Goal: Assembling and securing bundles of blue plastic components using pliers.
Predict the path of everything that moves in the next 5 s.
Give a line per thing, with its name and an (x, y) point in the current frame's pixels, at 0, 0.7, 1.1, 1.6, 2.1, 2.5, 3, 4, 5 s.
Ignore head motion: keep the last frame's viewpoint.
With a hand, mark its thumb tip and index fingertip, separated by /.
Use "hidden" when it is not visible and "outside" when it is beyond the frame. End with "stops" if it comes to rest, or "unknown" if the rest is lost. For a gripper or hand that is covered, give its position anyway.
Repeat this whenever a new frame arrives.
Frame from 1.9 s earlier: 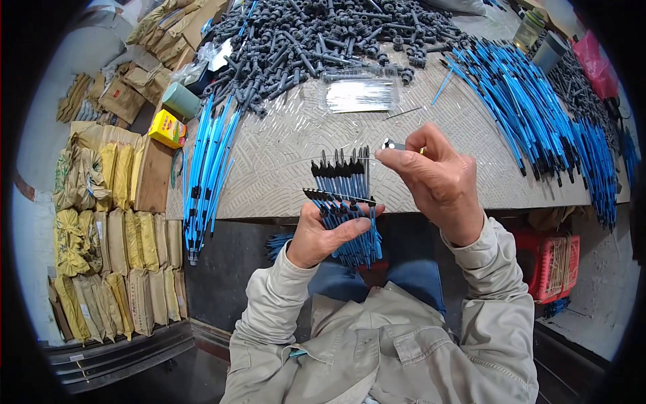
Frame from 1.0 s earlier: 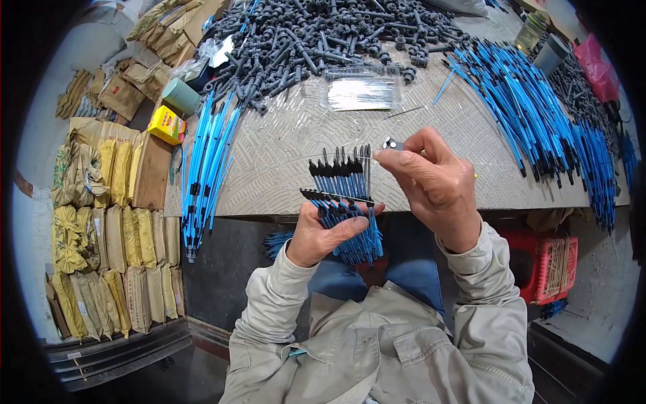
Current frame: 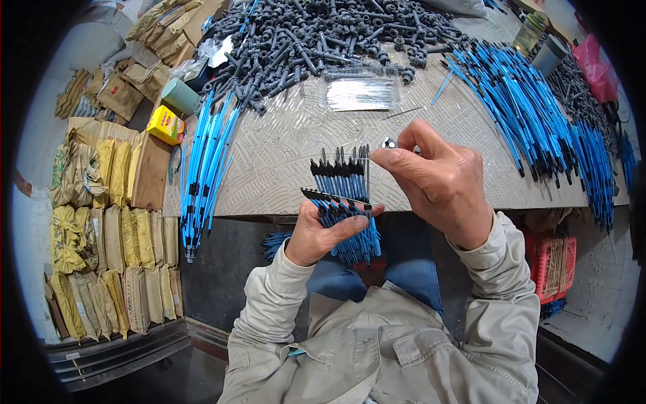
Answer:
thin metal wire: (343, 159) (345, 162) (354, 173) (361, 178) (364, 176) (364, 176) (350, 178) (349, 178) (341, 186)
left hand: (365, 223)/(363, 217) (365, 226)/(370, 216) (366, 233)/(373, 220) (366, 235)/(372, 221) (362, 236)/(371, 220) (362, 236)/(370, 220) (357, 238)/(366, 220) (362, 234)/(370, 220) (365, 241)/(373, 227)
right hand: (399, 161)/(382, 155) (397, 164)/(382, 158) (396, 184)/(377, 180) (387, 186)/(373, 182) (386, 186)/(373, 181) (383, 183)/(372, 179) (368, 189)/(351, 179) (365, 191)/(353, 182) (358, 200)/(348, 188)

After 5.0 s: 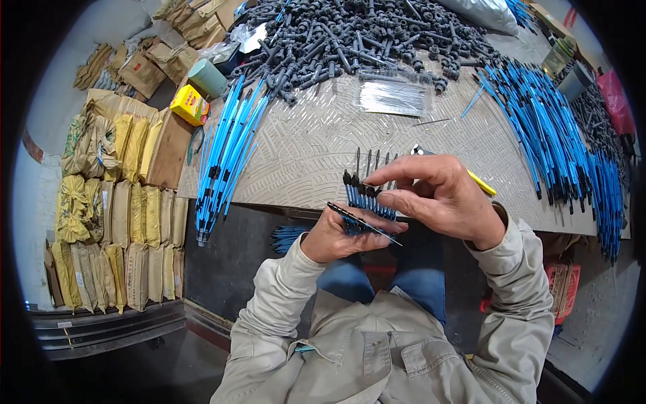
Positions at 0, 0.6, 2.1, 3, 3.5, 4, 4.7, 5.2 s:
bundle of blue umbrella ribs: (369, 206) hidden (364, 209) (361, 221) (375, 211) (376, 224) (375, 228) (375, 222)
thin metal wire: (373, 187) hidden hidden hidden hidden (394, 233) (378, 236) (373, 229)
right hand: (388, 203)/(380, 190) (392, 195)/(373, 183) (381, 205)/(353, 187) (370, 217)/(353, 202) (434, 193)/(422, 170) (383, 218)/(364, 189) (381, 208)/(367, 179) (382, 198)/(372, 167)

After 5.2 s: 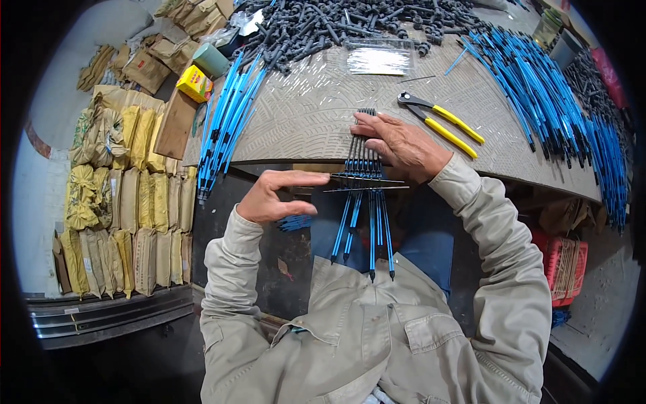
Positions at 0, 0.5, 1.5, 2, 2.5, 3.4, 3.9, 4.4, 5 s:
bundle of blue umbrella ribs: (364, 172) (363, 181) (368, 190) (370, 195) (369, 198) (380, 189) stops
thin metal wire: (363, 179) (365, 198) (371, 214) (374, 222) (371, 230) (404, 212) (405, 212) (404, 212) (396, 208)
thin metal wire: hidden hidden hidden (402, 111) (384, 116) (377, 114) (384, 113) (380, 116) (361, 113)
left hand: (312, 223)/(329, 179) (336, 193)/(380, 150) unknown
right hand: (370, 147)/(359, 121) (371, 116)/(359, 106) (386, 55)/(388, 55) (421, 123)/(415, 118) (406, 124)/(404, 123) (388, 116)/(387, 112) (404, 115)/(405, 109) (396, 114)/(399, 110) (387, 108)/(391, 105)

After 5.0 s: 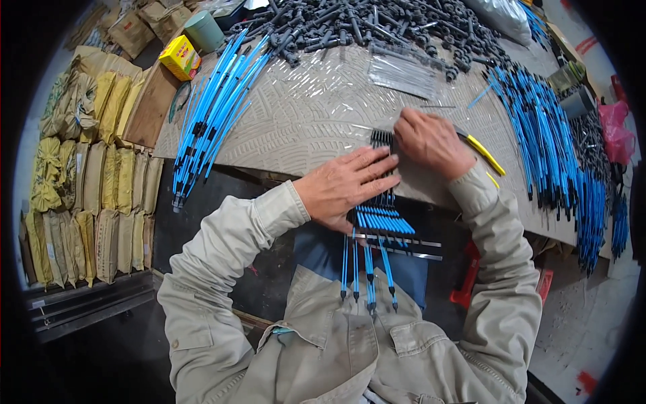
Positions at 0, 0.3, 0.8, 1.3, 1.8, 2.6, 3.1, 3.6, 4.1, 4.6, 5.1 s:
bundle of blue umbrella ribs: (381, 214) (376, 211) (377, 212) (372, 211) (374, 210) (388, 198) (407, 206) (432, 245) (451, 257) (445, 270) (437, 277)
thin metal wire: (396, 239) (395, 211) (387, 198) (382, 203) (383, 202) (404, 171) (430, 181) (451, 192) (467, 220) (463, 232) (457, 234)
thin metal wire: (373, 129) (373, 130) (384, 142) (391, 141) (387, 140) (384, 131) hidden hidden hidden hidden hidden
grey plastic notched hub: hidden hidden hidden hidden hidden hidden hidden hidden (443, 58) (456, 183) (422, 227)
left hand: (358, 226)/(398, 178) (368, 232)/(399, 183) (363, 225)/(395, 180) (363, 208)/(391, 177) (364, 202)/(393, 174) (385, 209)/(396, 173) (402, 223)/(416, 187) (416, 259)/(416, 253) (447, 79)/(451, 69) (462, 161)/(461, 169) (419, 207)/(421, 204)
right hand: (403, 131)/(408, 128) (437, 266)/(436, 243) (393, 240)/(392, 231) (383, 246)/(379, 240) (372, 245)/(370, 238) (413, 227)/(447, 181) (391, 212)/(393, 198) (440, 226)/(428, 214) (447, 239)/(436, 229) (440, 256)/(427, 251) (422, 269)/(417, 256)

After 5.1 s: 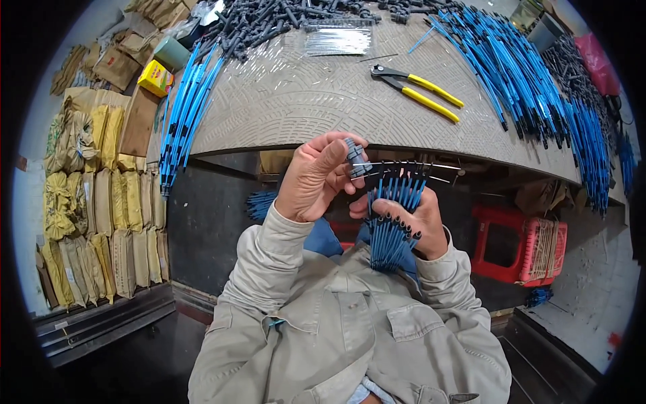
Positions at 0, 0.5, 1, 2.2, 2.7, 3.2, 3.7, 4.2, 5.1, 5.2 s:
bundle of blue umbrella ribs: (395, 215) (395, 211) (395, 212) (389, 209) (388, 214) (379, 214) (379, 220) (383, 225) (366, 225) (365, 225)
thin metal wire: (406, 165) (411, 157) (412, 159) (399, 162) (398, 169) (385, 171) (391, 185) (387, 176) (367, 184) (365, 181)
grey plastic notched hub: (356, 160) (360, 149) (362, 147) (365, 151) (363, 158) (351, 163) (344, 177) (340, 186) (321, 193) (322, 193)
left hand: (340, 136)/(356, 140) (353, 130)/(370, 132) (350, 137)/(365, 129) (361, 183)/(354, 140) (363, 190)/(356, 150) (352, 185)/(346, 152) (344, 192)/(343, 159) (331, 195)/(346, 165) (312, 196)/(343, 183) (312, 196)/(343, 184)
right hand: (374, 207)/(367, 195) (381, 198)/(370, 181) (380, 200)/(368, 185) (369, 199)/(367, 183) (369, 206)/(369, 190) (362, 213)/(363, 194) (355, 213)/(358, 180) (358, 216)/(360, 188) (349, 208)/(351, 193) (350, 209)/(351, 193)

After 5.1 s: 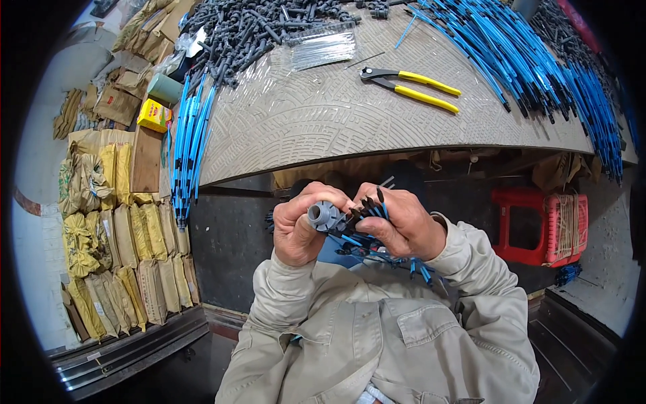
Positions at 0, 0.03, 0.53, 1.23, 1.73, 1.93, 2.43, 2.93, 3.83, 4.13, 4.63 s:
bundle of blue umbrella ribs: (373, 240) (373, 241) (381, 244) (396, 255) (387, 214) (369, 208) (383, 220) (381, 231) (374, 219) (352, 215) (360, 217)
thin metal wire: (369, 199) (367, 197) (374, 207) (380, 203) (385, 199) (366, 198) (379, 182) (381, 189) (343, 172) (345, 174) (344, 195)
grey plastic notched hub: (324, 216) (324, 217) (336, 226) (358, 263) (354, 185) (337, 183) (341, 189) (348, 199) (321, 189) (317, 190) (321, 207)
left hand: (315, 222)/(344, 202) (315, 222)/(345, 203) (328, 234)/(353, 215) (337, 254)/(363, 238) (360, 209)/(350, 163) (351, 204)/(338, 167) (352, 209)/(343, 169) (362, 221)/(351, 177) (326, 203)/(322, 168) (329, 199)/(324, 173) (334, 225)/(334, 184)
right hand: (356, 225)/(356, 209) (357, 225)/(357, 209) (357, 247)/(361, 229) (374, 277)/(377, 255) (355, 212)/(369, 198) (360, 209)/(372, 197) (370, 206)/(371, 186) (368, 224)/(370, 190) (378, 202)/(354, 182) (366, 212)/(346, 192) (364, 224)/(352, 208)

